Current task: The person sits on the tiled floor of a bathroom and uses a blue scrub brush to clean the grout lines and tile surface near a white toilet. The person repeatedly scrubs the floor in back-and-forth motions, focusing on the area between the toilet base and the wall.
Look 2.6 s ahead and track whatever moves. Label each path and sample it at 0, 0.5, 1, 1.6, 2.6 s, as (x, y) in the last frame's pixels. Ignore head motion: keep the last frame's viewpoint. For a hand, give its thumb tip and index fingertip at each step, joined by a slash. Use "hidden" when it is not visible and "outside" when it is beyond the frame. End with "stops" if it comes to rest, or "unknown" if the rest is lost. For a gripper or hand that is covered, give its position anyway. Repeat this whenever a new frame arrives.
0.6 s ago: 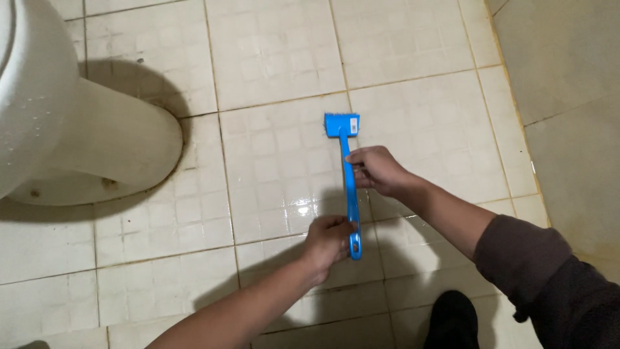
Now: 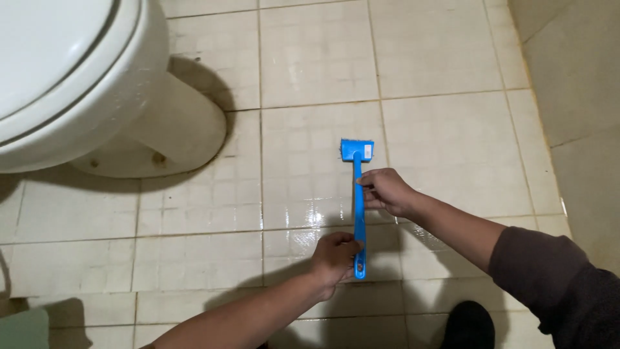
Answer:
blue scrub brush: (358, 199) (310, 212) (297, 215) (344, 206) (370, 201)
left hand: (360, 243)/(362, 243) (324, 260)/(325, 257) (312, 259)/(317, 254) (350, 252)/(356, 252) (371, 247)/(376, 246)
right hand: (361, 181)/(357, 183) (307, 194)/(306, 198) (294, 196)/(292, 198) (343, 187)/(339, 190) (370, 181)/(365, 184)

